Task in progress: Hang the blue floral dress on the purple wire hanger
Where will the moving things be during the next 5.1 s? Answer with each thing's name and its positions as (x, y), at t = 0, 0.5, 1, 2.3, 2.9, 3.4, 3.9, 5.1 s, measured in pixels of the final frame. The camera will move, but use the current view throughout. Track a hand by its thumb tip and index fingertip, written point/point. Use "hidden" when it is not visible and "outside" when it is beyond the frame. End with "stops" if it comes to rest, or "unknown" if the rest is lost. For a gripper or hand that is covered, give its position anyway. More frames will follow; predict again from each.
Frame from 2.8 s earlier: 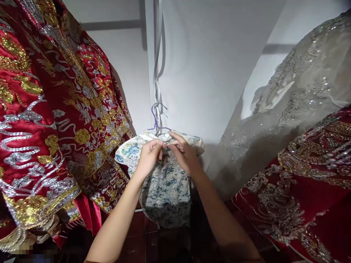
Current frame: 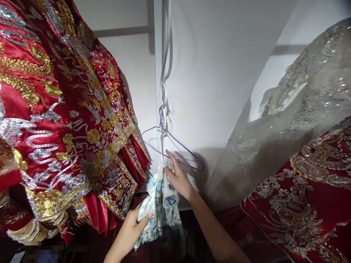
blue floral dress: (161, 205) (158, 196) (164, 183) (172, 175) (164, 221) (169, 183) (155, 178) (156, 177)
purple wire hanger: (167, 142) (167, 142) (172, 140) (164, 126) (169, 186) (189, 142) (167, 134) (170, 128)
left hand: (152, 213)/(156, 215) (140, 202)/(141, 205) (139, 150)/(143, 140) (142, 136)/(141, 134) (189, 163)/(191, 163) unknown
right hand: (166, 168)/(166, 152) (181, 160)/(182, 163) (187, 162)/(185, 163) (234, 145)/(213, 143) (171, 188)/(173, 165) (200, 163)/(204, 150) (188, 163)/(191, 144) (172, 187)/(176, 195)

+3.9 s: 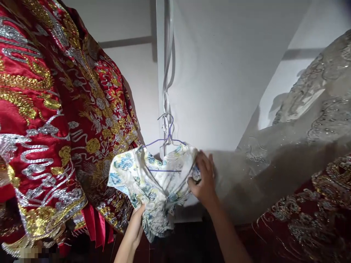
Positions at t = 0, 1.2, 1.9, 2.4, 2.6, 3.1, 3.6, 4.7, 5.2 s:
blue floral dress: (155, 191) (157, 190) (168, 180) (164, 184) (166, 184) (168, 178) (165, 186) (187, 183) (183, 206)
right hand: (191, 176)/(195, 156) (174, 202)/(178, 212) (175, 204)/(176, 212) (173, 201)/(171, 212) (176, 196)/(173, 205) (179, 152)/(174, 159) (173, 169)/(173, 178) (172, 199)/(175, 209) (185, 182)/(175, 197)

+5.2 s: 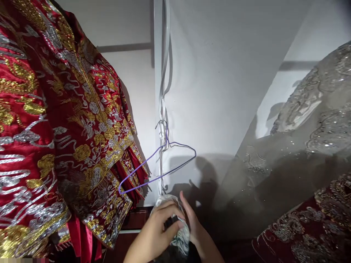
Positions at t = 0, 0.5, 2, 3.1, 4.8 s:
blue floral dress: (177, 223) (146, 233) (145, 213) (144, 198) (173, 195)
purple wire hanger: (163, 159) (163, 159) (172, 162) (172, 152) (167, 149)
left hand: (182, 221)/(184, 223) (128, 234)/(124, 246) (132, 169)/(144, 158) (141, 161)/(146, 158) (137, 161)/(137, 163)
right hand: (180, 194)/(168, 210) (175, 181)/(169, 172) (175, 195)/(165, 185) (196, 186)/(195, 174) (210, 161)/(200, 167)

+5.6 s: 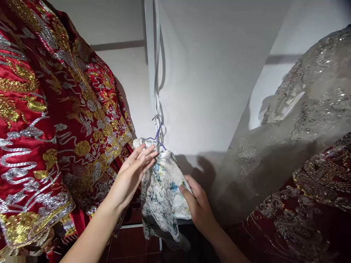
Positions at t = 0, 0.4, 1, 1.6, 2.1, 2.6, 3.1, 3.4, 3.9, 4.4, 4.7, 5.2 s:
blue floral dress: (163, 191) (178, 182) (150, 222) (164, 189) (169, 190) (152, 182) (151, 187) (157, 181) (157, 179) (154, 186) (152, 183) (148, 169)
purple wire hanger: (157, 142) (175, 130) (152, 203) (154, 128) (161, 147) (156, 143) stops
left hand: (145, 153)/(149, 142) (151, 154)/(155, 141) (145, 204)/(145, 218) (131, 177)/(126, 167) (157, 174)/(157, 182) (154, 188)/(157, 196) (162, 209)/(162, 206) (166, 205)/(167, 209) (166, 202)/(165, 208) (151, 176)/(150, 164) (154, 159)/(157, 159) (116, 146)/(116, 146)

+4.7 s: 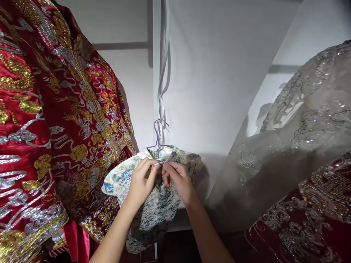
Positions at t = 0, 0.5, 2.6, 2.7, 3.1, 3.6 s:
blue floral dress: (155, 194) (149, 176) (155, 210) (154, 212) (155, 203) (169, 191)
purple wire hanger: (158, 146) (158, 146) (158, 146) (158, 146) (158, 146) (172, 152)
left hand: (157, 167)/(160, 167) (116, 151)/(116, 151) (144, 234)/(139, 233) (143, 236)/(138, 240) (124, 189)/(126, 188) (137, 165)/(141, 158)
right hand: (164, 164)/(163, 174) (157, 167)/(160, 177) (165, 180)/(162, 168) unknown

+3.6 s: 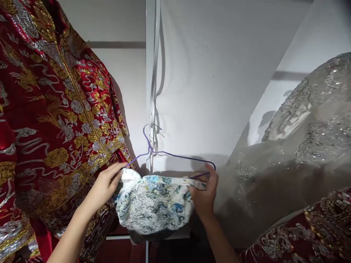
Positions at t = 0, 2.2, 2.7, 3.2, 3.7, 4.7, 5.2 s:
blue floral dress: (155, 205) (101, 246) (139, 213) (138, 215) (137, 217) (158, 194) (149, 218)
purple wire hanger: (162, 161) (144, 190) (147, 151) (149, 163) stops
right hand: (189, 183)/(203, 165) (162, 216)/(165, 190) (177, 176)/(178, 151) (185, 207)/(187, 199) (144, 230)/(146, 232) (154, 199)/(153, 208) (154, 176)/(149, 185)

